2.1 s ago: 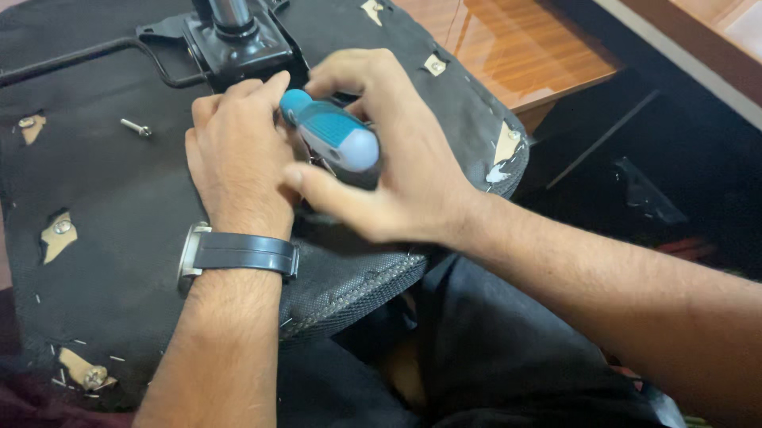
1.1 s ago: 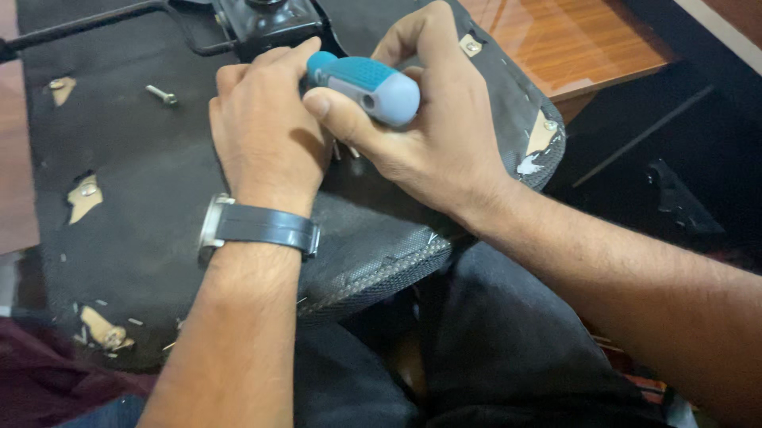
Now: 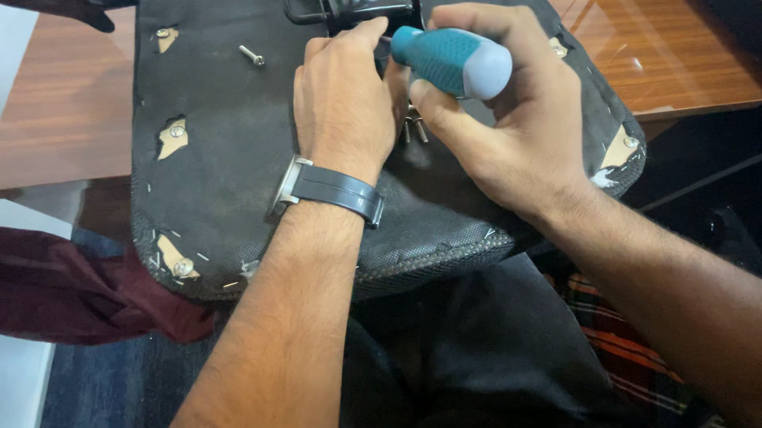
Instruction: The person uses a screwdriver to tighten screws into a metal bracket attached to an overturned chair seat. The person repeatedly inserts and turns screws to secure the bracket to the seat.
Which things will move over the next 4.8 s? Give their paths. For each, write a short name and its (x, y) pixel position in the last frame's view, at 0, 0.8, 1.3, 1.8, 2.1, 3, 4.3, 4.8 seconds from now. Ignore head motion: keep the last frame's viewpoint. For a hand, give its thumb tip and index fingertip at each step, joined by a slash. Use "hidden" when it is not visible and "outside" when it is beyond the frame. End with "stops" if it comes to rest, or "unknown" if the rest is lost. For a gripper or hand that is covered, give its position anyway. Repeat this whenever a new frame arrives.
teal and light blue screwdriver: (446, 59) (460, 62) (453, 64) (433, 73) (441, 61) (446, 69) (432, 67) (446, 62)
left hand: (400, 63)/(380, 16) (401, 62)/(397, 23) (399, 68)/(400, 25) (399, 74)/(399, 30) (394, 74)/(396, 23) (393, 69)/(402, 43) (393, 83)/(395, 19) (398, 67)/(390, 18)
right hand: (422, 98)/(447, 37) (430, 68)/(478, 38) (409, 88)/(466, 35) (403, 106)/(447, 41) (418, 103)/(446, 27) (403, 93)/(448, 31) (395, 106)/(434, 31) (402, 85)/(454, 19)

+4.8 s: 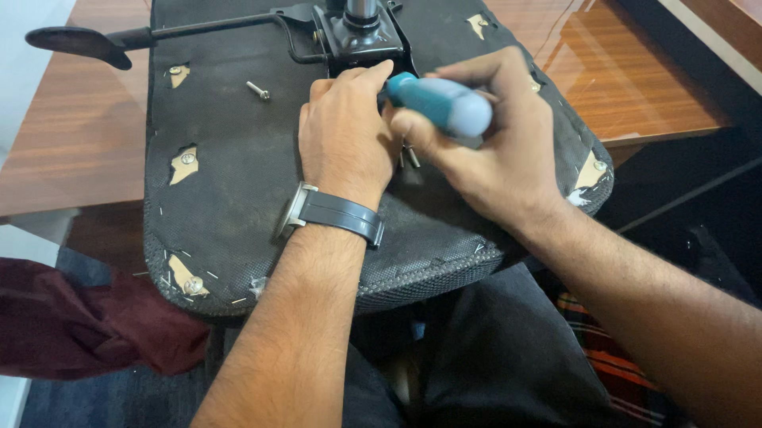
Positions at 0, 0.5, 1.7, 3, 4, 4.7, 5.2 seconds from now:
right hand: (398, 121)/(443, 66) (407, 130)/(442, 77) (402, 135)/(446, 61) (403, 136)/(439, 73) (402, 129)/(439, 64) (402, 141)/(431, 80) (402, 136)/(443, 75)

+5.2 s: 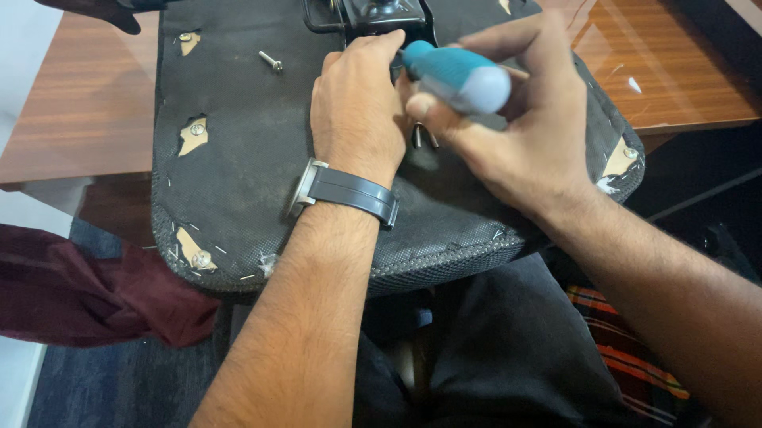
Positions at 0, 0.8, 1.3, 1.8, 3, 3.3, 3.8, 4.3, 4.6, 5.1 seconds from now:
teal and light blue screwdriver: (452, 75) (450, 72) (446, 73) (464, 76) (452, 61) (460, 81) (458, 87) (454, 86) (471, 80) (453, 83)
left hand: (409, 69)/(398, 24) (407, 71)/(409, 38) (405, 81)/(407, 30) (410, 66)/(402, 34) (406, 73)/(404, 52) (415, 66)/(408, 38) (414, 78)/(405, 42) (407, 86)/(402, 37) (416, 68)/(408, 39) (408, 89)/(406, 32)
right hand: (423, 106)/(472, 36) (434, 116)/(454, 46) (432, 114)/(441, 46) (427, 103)/(481, 48) (449, 112)/(465, 48) (424, 101)/(471, 43) (428, 114)/(475, 63) (443, 124)/(456, 62) (438, 100)/(490, 56) (439, 129)/(477, 62)

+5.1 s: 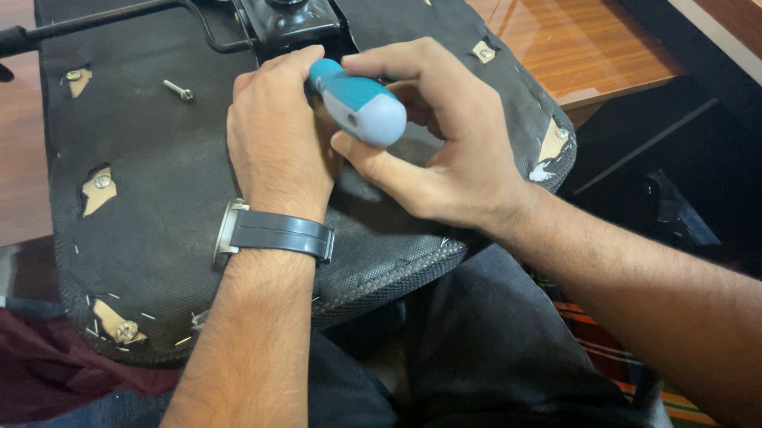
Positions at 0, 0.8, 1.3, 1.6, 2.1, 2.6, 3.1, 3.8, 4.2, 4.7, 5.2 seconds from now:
teal and light blue screwdriver: (355, 102) (374, 99) (371, 99) (350, 104) (330, 112) (330, 98) (307, 75) (341, 70) (310, 74) (348, 45) (316, 67)
left hand: (327, 105)/(313, 47) (325, 87)/(316, 56) (328, 83)/(326, 48) (328, 99)/(321, 46) (340, 84)/(325, 75) (337, 89)/(333, 68) (314, 76)/(319, 61) (323, 85)/(324, 57) (317, 77)/(314, 53) (366, 95)/(335, 47) (352, 84)/(303, 30)
right hand: (351, 150)/(374, 78) (349, 130)/(401, 72) (343, 128)/(387, 58) (348, 145)/(345, 72) (314, 157)/(325, 81) (318, 160)/(325, 72) (319, 115)/(300, 67) (309, 101)/(323, 53) (320, 98)/(323, 53) (325, 59)/(352, 39) (315, 100)/(311, 41)

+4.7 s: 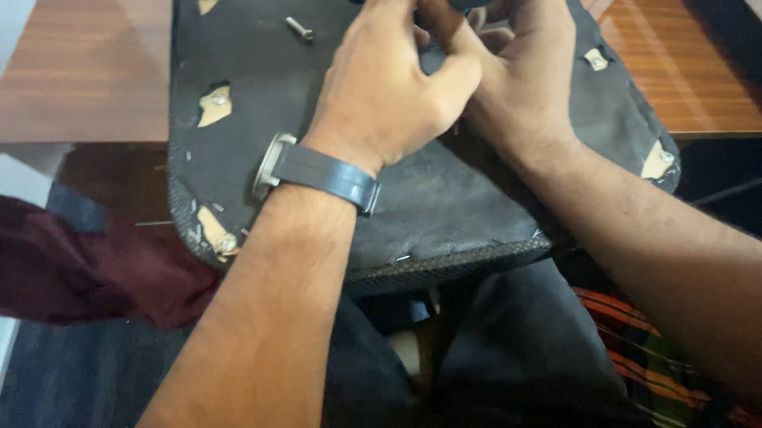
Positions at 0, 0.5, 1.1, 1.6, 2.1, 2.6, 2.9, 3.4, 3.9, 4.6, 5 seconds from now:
teal and light blue screwdriver: (458, 2) (420, 21) (469, 9) (416, 15) (406, 16) (391, 10) (400, 20) (399, 17) (400, 17) (401, 17) (413, 12)
left hand: (465, 59)/(444, 3) (454, 45)/outside (484, 36)/(423, 2) (450, 26)/(423, 17) (448, 19)/(420, 13) (435, 3)/outside (459, 21)/(426, 19) (431, 29)/(415, 31) (449, 21)/(411, 2) (452, 21)/(412, 9) (453, 32)/(415, 23)
right hand: (430, 16)/outside (412, 56)/outside (438, 23)/(439, 19) (435, 34)/(429, 27) (432, 32)/(429, 41) (430, 27)/(422, 22) (429, 29)/(429, 35) (433, 35)/(422, 24) (434, 27)/(434, 22) (431, 38)/(432, 25) (436, 24)/(436, 14)

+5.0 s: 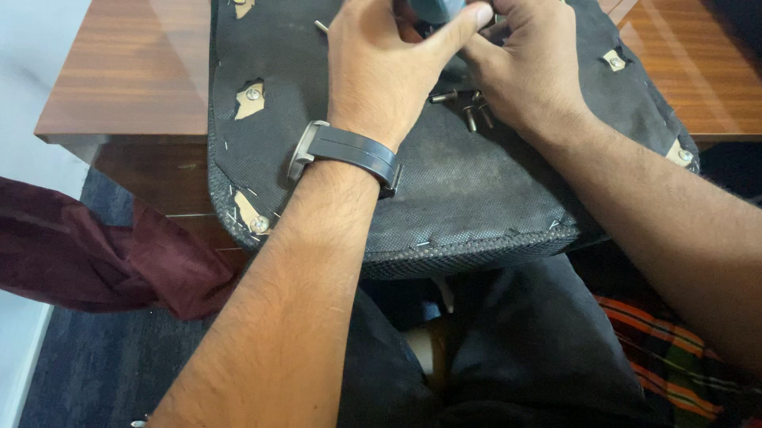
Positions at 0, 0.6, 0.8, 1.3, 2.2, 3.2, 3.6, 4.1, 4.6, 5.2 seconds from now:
teal and light blue screwdriver: (433, 10) (420, 10) (421, 8) (428, 10) (410, 17) (414, 14) (421, 7) stops
left hand: (472, 28)/(435, 20) (470, 13)/outside (459, 7)/outside (471, 13)/(431, 1) (479, 11)/outside (477, 16)/outside (452, 8)/outside (461, 3)/(425, 7) (461, 6)/outside (469, 8)/outside
right hand: (455, 21)/(455, 12) (452, 31)/(451, 13) (458, 26)/(451, 12) (453, 26)/(448, 21) (447, 27)/(450, 17) (447, 28)/(451, 25) (454, 23)/(444, 11) (447, 24)/(455, 28) (453, 25)/(449, 19) (447, 32)/(451, 33)

